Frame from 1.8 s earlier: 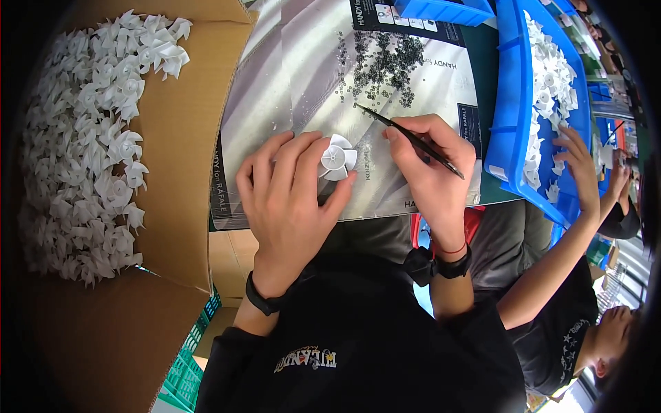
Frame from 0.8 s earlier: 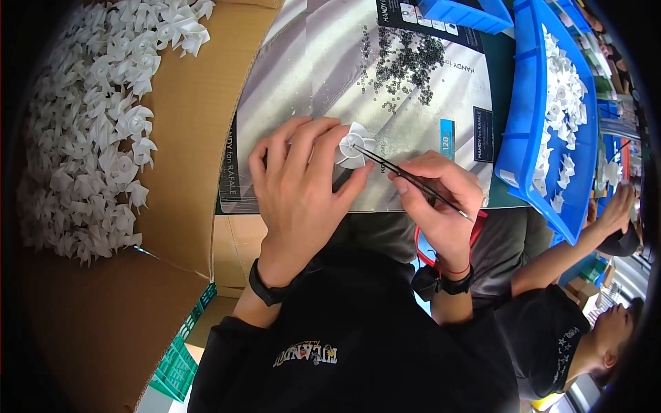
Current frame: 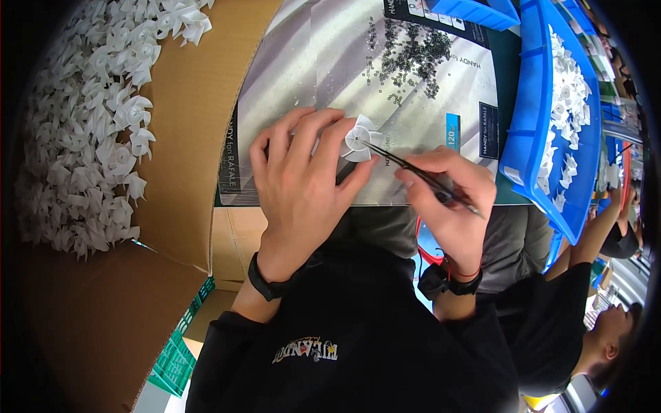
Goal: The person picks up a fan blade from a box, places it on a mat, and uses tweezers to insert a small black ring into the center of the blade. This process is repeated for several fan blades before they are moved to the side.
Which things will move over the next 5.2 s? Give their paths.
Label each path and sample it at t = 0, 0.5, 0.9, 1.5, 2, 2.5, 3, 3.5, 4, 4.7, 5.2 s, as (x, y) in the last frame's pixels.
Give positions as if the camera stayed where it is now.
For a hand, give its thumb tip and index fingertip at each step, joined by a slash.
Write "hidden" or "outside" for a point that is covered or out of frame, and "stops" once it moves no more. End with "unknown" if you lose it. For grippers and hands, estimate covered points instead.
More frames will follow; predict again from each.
black tweezers: (426, 177) (584, 224) (417, 178) (562, 215) (438, 135) (440, 173) (429, 190) (427, 192) (425, 192) (432, 191) (586, 195)
white plastic fan blade: hidden hidden hidden (331, 154) (375, 163) (373, 154) (371, 153) (369, 151) (370, 151) (371, 151) (577, 128)
small black ring: hidden hidden hidden hidden (382, 93) (379, 131) (372, 153) (370, 151) (369, 149) (371, 151) hidden
left hand: (360, 158)/(348, 125) (363, 159)/(350, 113) (363, 162)/(354, 120) (337, 181)/(329, 138) (378, 185)/(379, 144) (378, 174)/(371, 132) stops
right hand: (411, 180)/(409, 163) (571, 193)/(570, 182) (400, 176)/(408, 160) (545, 174)/(552, 164) (416, 129)/(422, 120) (424, 170)/(435, 159) (414, 193)/(424, 181) (413, 192)/(419, 183) (413, 190)/(419, 186) (419, 194)/(427, 186) (576, 184)/(581, 187)

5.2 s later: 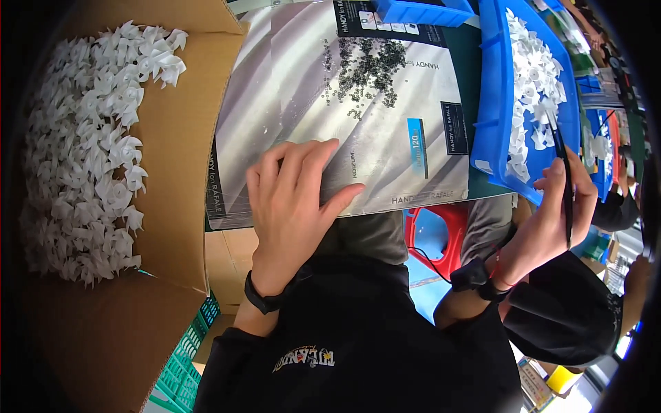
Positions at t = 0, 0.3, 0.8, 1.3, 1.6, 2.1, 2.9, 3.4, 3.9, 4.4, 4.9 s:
black tweezers: (565, 176) (428, 169) (423, 154) (430, 167) (425, 166) (418, 144) (404, 191) (401, 193) (405, 196) (527, 224) (440, 146)
white plastic fan blade: hidden hidden hidden (164, 132) (238, 140) (345, 163) (343, 159) (344, 159) (346, 160) (474, 135) hidden
white plastic fan blade: hidden hidden hidden hidden (227, 170) hidden hidden hidden hidden hidden (306, 170)
small black ring: hidden hidden hidden hidden hidden (368, 108) (347, 158) (345, 159) (346, 160) hidden hidden
left hand: (359, 187)/(336, 143) (297, 164)/(276, 132) (180, 143)/(156, 135) (175, 152)/(170, 147) (251, 154)/(232, 138) (351, 184)/(344, 153) (349, 179)/(342, 146) (347, 179)/(342, 144) (348, 182)/(342, 146) (351, 184)/(343, 141) (323, 185)/(313, 145)
right hand: (553, 166)/(559, 168) (417, 168)/(428, 151) (416, 153)/(416, 141) (412, 161)/(415, 153) (408, 160)/(412, 154) (395, 137)/(403, 134) (389, 192)/(392, 177) (387, 193)/(388, 177) (391, 197)/(388, 183) (498, 190)/(510, 182) (416, 139)/(418, 129)

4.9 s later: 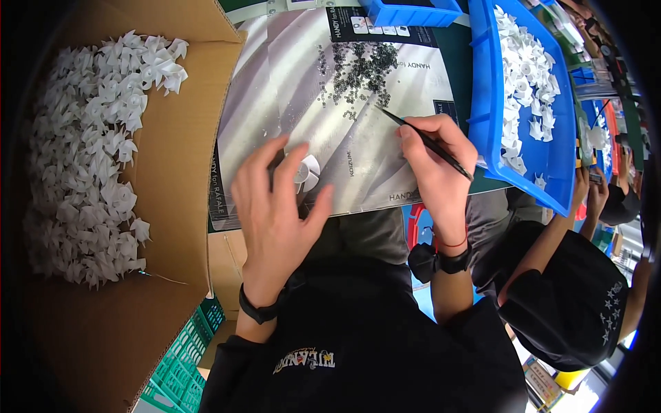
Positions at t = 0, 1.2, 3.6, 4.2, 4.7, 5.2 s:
black tweezers: (430, 141) (420, 143) (419, 166) (399, 189) (384, 192) (389, 194)
white plastic fan blade: (301, 172) (326, 163) hidden (330, 164) (329, 164) hidden
small black ring: hidden hidden (368, 132) (341, 158) (328, 163) (328, 162)
left hand: (318, 186)/(306, 148) (337, 179)/(325, 149) unknown
right hand: (406, 136)/(408, 126) (397, 138)/(401, 126) (399, 162)/(402, 152) (380, 186)/(385, 173) (365, 193)/(368, 181) (370, 192)/(369, 179)

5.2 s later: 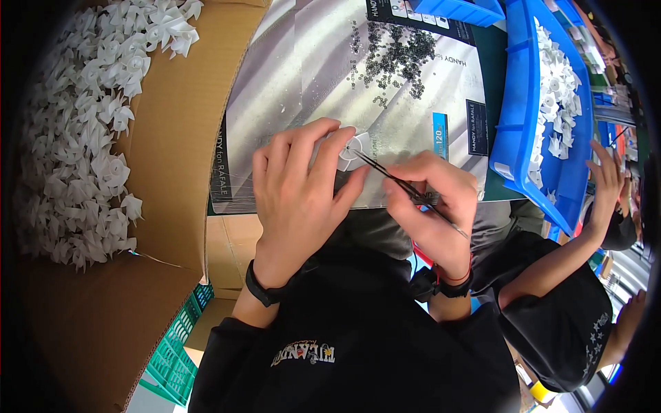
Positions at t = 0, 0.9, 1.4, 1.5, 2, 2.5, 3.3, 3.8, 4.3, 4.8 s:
black tweezers: (412, 191) (471, 196) (433, 165) (434, 164) (435, 171) (437, 170) (437, 159) (434, 144) stops
white plastic fan blade: hidden hidden hidden hidden (249, 78) (350, 142) stops
white plastic fan blade: hidden hidden hidden hidden (219, 99) (315, 138) (293, 146) (293, 133) stops
white plastic fan blade: hidden hidden hidden (180, 28) (204, 43) stops
right hand: (391, 186)/(393, 173) (457, 181)/(473, 172) (419, 156)/(430, 147) (419, 157)/(430, 148) (417, 162)/(429, 152) (415, 158)/(427, 147) (417, 148)/(428, 139) (411, 134)/(416, 127) stops

